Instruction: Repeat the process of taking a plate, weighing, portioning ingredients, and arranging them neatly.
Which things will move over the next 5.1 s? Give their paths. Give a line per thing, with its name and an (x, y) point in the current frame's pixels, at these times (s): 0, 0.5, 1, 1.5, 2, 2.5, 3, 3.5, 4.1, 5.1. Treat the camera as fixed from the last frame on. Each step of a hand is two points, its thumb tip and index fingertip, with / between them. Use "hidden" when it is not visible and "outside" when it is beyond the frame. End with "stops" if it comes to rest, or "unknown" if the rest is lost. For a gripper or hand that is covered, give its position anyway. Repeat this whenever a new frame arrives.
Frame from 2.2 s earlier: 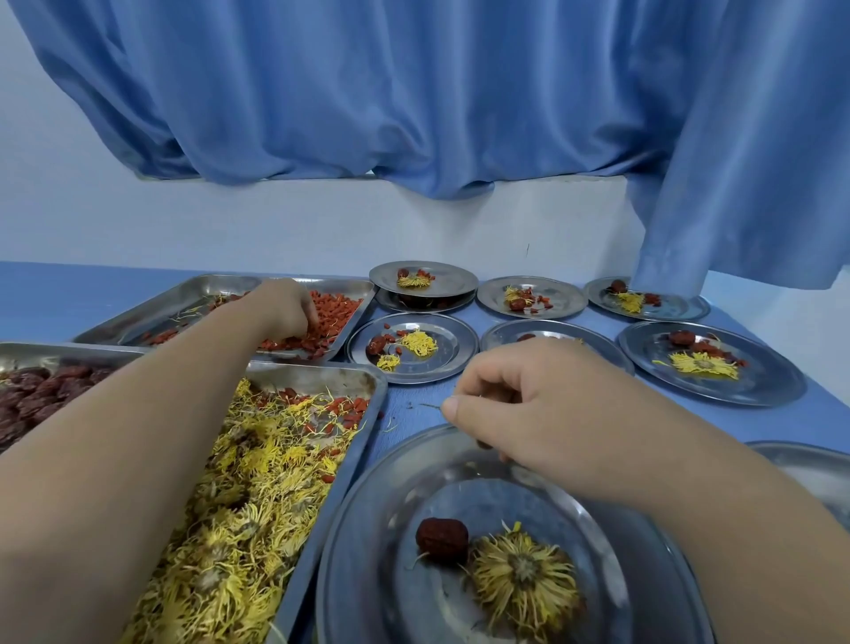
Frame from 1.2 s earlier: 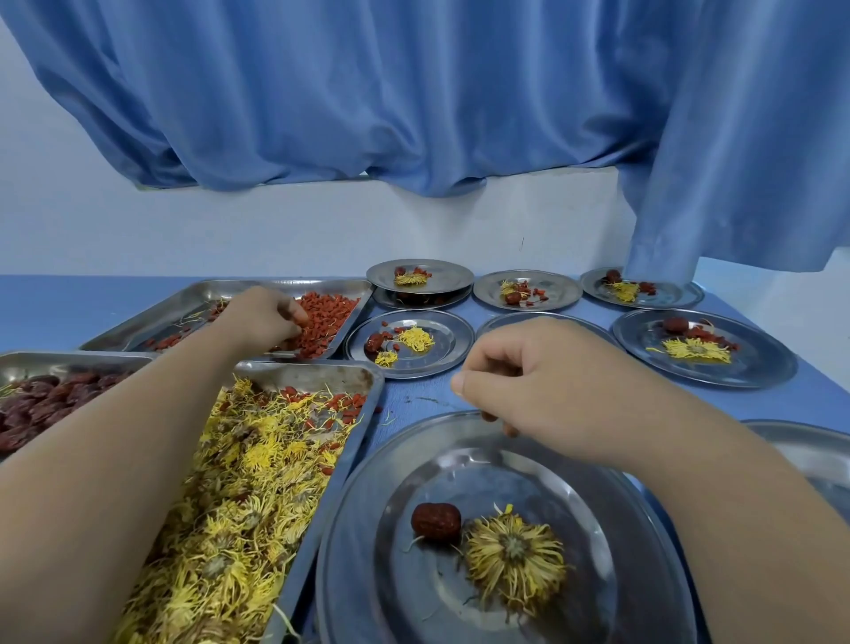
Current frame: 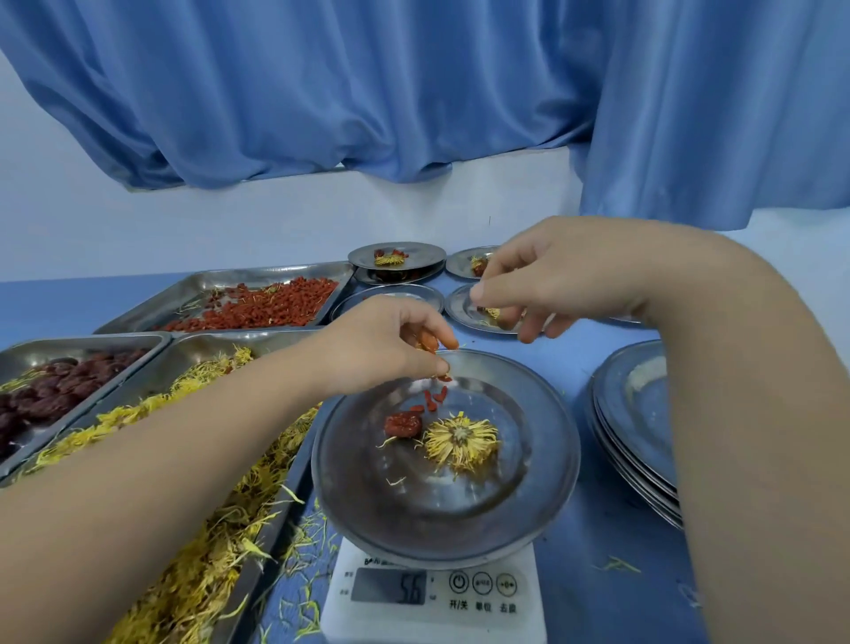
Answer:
round steel plate: (445, 451) (445, 451) (445, 451) (445, 451) (445, 451) (445, 451) (440, 435) (435, 371) (396, 274) (372, 300)
pinch of red goji berries: (433, 372) (424, 400) (430, 407) (430, 407) (430, 407) (430, 407) (412, 400) (413, 355) (389, 269) (375, 295)
left hand: (450, 367)/(459, 348) (426, 335)/(443, 330) (437, 358)/(443, 328) (427, 355)/(448, 316) (419, 355)/(429, 315) (354, 353)/(374, 334) (276, 361)/(288, 351) (232, 353)/(246, 344) (203, 351)/(242, 330) (222, 349)/(243, 335)
right hand: (463, 292)/(480, 310) (517, 434)/(517, 443) (523, 465)/(523, 479) (538, 454)/(537, 468) (536, 455)/(532, 466) (539, 445)/(564, 457) (554, 463)/(561, 456) (539, 385)/(556, 382) (444, 296)/(453, 277) (386, 318)/(390, 312)

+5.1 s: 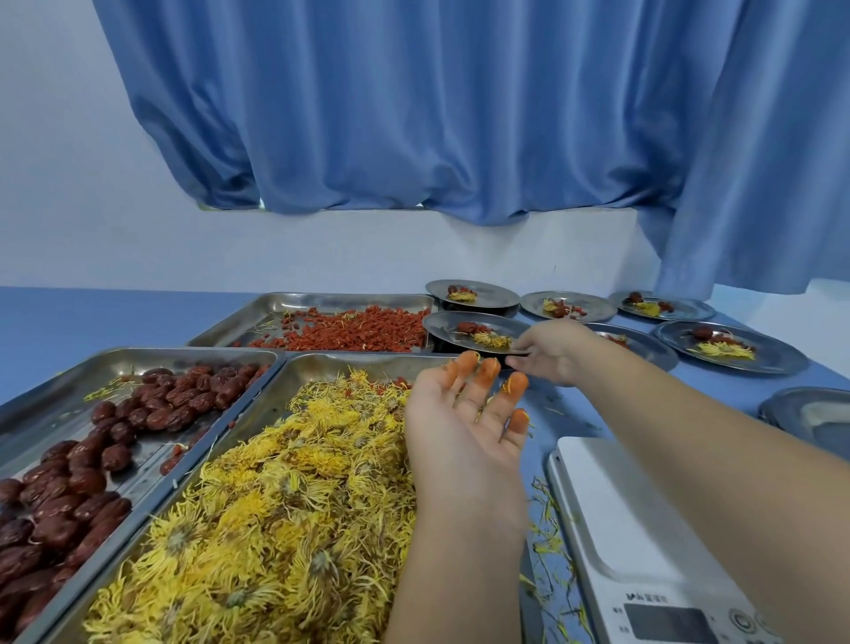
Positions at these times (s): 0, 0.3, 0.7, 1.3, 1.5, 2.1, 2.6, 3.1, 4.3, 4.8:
round steel plate: (817, 418) (817, 418) (817, 418) outside outside outside (771, 477) (758, 500) (798, 523) (798, 523)
left hand: (458, 364)/(484, 351) (497, 358)/(523, 352) (572, 380)/(600, 381) (581, 383)/(613, 386) (583, 385)/(610, 388) (576, 388)/(604, 388) (519, 381)/(526, 370) (523, 381)/(536, 375) (528, 387)/(541, 379) (594, 419)/(604, 401)
right hand: (512, 350)/(516, 345) (556, 353)/(549, 347) (806, 440)/(786, 417) outside outside outside (810, 502)/(818, 525) (777, 566)/(782, 568) outside/(812, 634) (842, 623)/outside

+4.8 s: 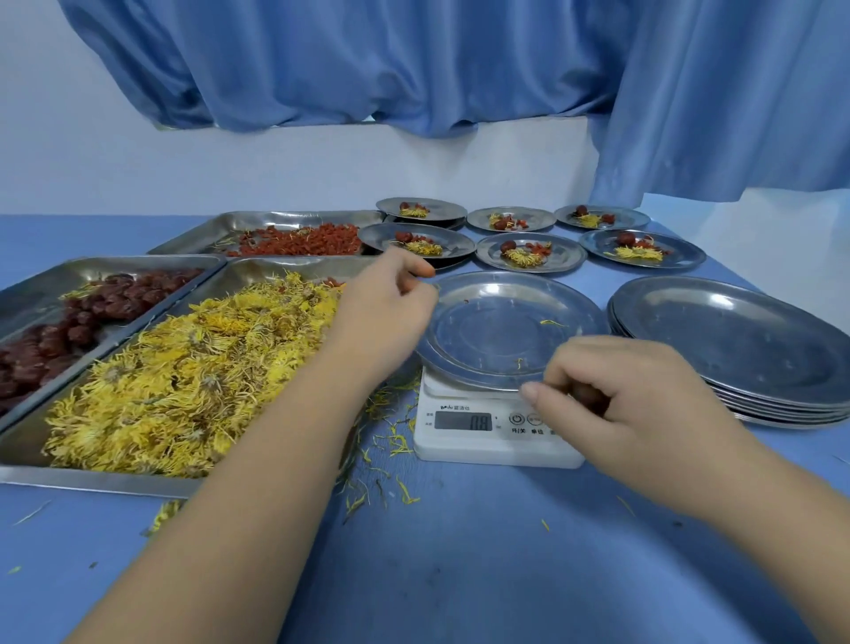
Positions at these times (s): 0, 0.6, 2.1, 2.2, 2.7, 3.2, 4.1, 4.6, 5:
yellow dried chrysanthemum: hidden hidden (276, 281) (276, 279) (291, 283) (296, 252) (491, 324) stops
left hand: (427, 281)/(437, 267) (307, 234)/(325, 236) (277, 305)/(290, 306) (277, 302)/(288, 303) (296, 308)/(305, 306) (307, 272)/(327, 270) (489, 255)/(489, 280) (296, 244)/(316, 261) (120, 241)/(128, 264)
right hand: (520, 386)/(566, 417) (455, 373)/(503, 409) (446, 380)/(501, 420) (447, 381)/(499, 420) (447, 385)/(494, 421) (450, 371)/(496, 413) (572, 290)/(605, 344) (386, 355)/(385, 347) (328, 368)/(328, 362)

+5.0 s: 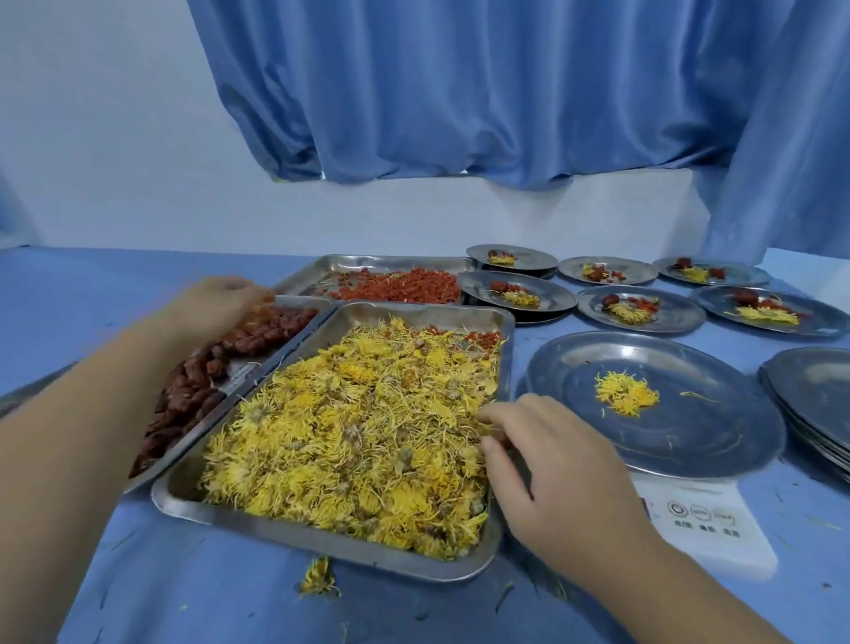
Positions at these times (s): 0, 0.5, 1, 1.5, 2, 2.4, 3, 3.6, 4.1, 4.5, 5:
dried red date: hidden (263, 342) (288, 311) (580, 356) (590, 384) stops
pinch of red goji berries: hidden hidden hidden hidden hidden hidden hidden (442, 302) (436, 278) (499, 253) (600, 340)
left hand: (268, 289)/(269, 309) (253, 352)/(273, 345) (292, 302)/(302, 299) (590, 350)/(602, 342) (581, 309)/(579, 319) (469, 240)/(464, 254) (432, 296)/(445, 297) (431, 299)/(446, 306) (433, 283)/(442, 279) (498, 257)/(505, 252) (600, 331)/(622, 331)
right hand: (483, 435)/(475, 425) (488, 418)/(479, 416) (512, 405)/(499, 409) (765, 315)/(705, 345) (697, 261)/(667, 296) (608, 248)/(602, 264) (585, 266)/(586, 290) (581, 263)/(589, 288) (602, 251)/(606, 277) (630, 225)/(631, 252) (658, 208)/(652, 231)

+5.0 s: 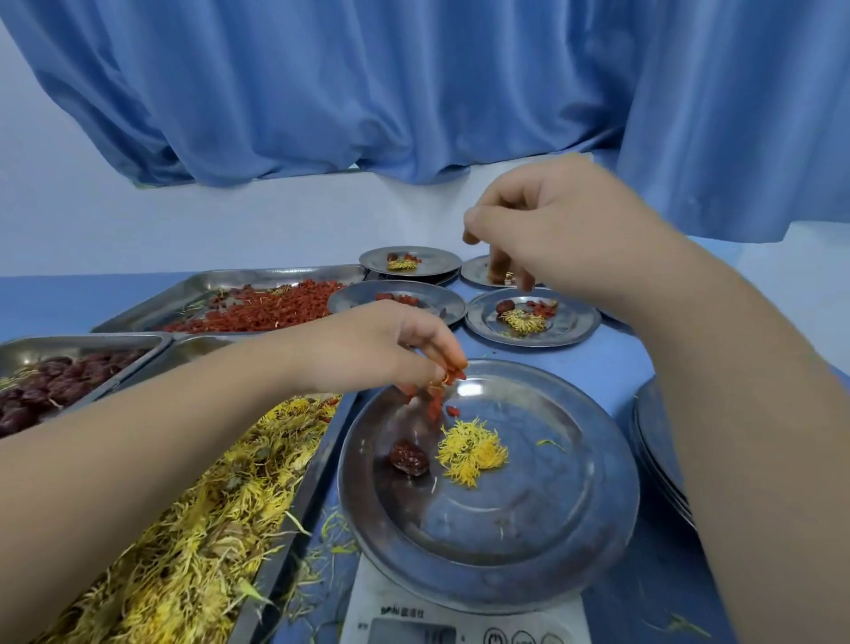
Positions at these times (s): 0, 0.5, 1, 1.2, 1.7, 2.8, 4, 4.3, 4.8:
round steel plate: (487, 481) (487, 481) (487, 481) (487, 481) (487, 481) (487, 481) (482, 467) (484, 415) (513, 242)
yellow dried chrysanthemum: (470, 451) (470, 451) (470, 451) (470, 451) (470, 451) (470, 451) (469, 450) (473, 401) (501, 247)
dried red date: (409, 458) (409, 458) (409, 458) (409, 458) (409, 458) (409, 458) (413, 454) (418, 403) (460, 250)
pinch of red goji berries: (444, 382) (444, 361) (445, 390) (443, 398) (439, 420) (438, 428) (425, 431) (431, 380) (474, 236)
left hand: (441, 372)/(467, 370) (442, 365)/(458, 340) (444, 368)/(461, 358) (431, 364)/(465, 359) (439, 347)/(447, 367) (433, 366)/(439, 336) (396, 320)/(416, 321) (358, 248)/(387, 248) (321, 257)/(358, 259)
right hand: (474, 213)/(473, 245) (499, 238)/(509, 267) (510, 288)/(529, 308) (499, 303)/(516, 315) (462, 343)/(484, 349) (482, 350)/(498, 353) (601, 519)/(618, 511) (603, 470)/(634, 479) (581, 264)/(591, 249)

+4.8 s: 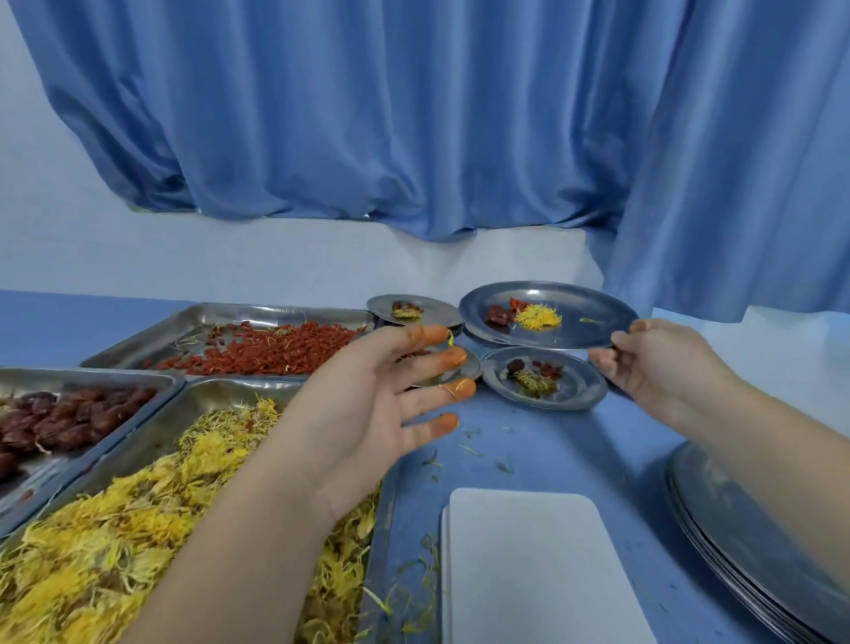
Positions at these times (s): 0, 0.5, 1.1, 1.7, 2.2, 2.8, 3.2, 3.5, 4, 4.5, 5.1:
round steel plate: (550, 315) (534, 307) (502, 315) stops
round steel plate: (777, 531) (777, 531) (777, 531) (777, 531) (777, 531) (793, 527) (815, 514) (605, 469) (549, 542) (557, 580) (557, 580)
yellow dried chrysanthemum: (538, 317) (527, 309) (500, 319) stops
dried red date: (498, 316) (500, 309) (481, 314) stops
pinch of red goji berries: (515, 305) (513, 304) (489, 313) stops
left hand: (423, 330)/(454, 333) (375, 317)/(425, 319) (365, 331)/(411, 325) (428, 327)/(455, 330) (513, 381)/(541, 399) (507, 409)/(537, 425) (400, 465)/(434, 464) (360, 459)/(393, 452) (370, 455)/(399, 450) (375, 461)/(403, 457) (376, 463)/(404, 458)
right hand: (611, 340)/(626, 330) (564, 318)/(569, 311) (524, 326)/(527, 318) (533, 332)/(529, 330) (732, 545)/(720, 509) (757, 582)/(757, 562) (816, 547)/(805, 559) (737, 578)/(732, 595) outside outside outside

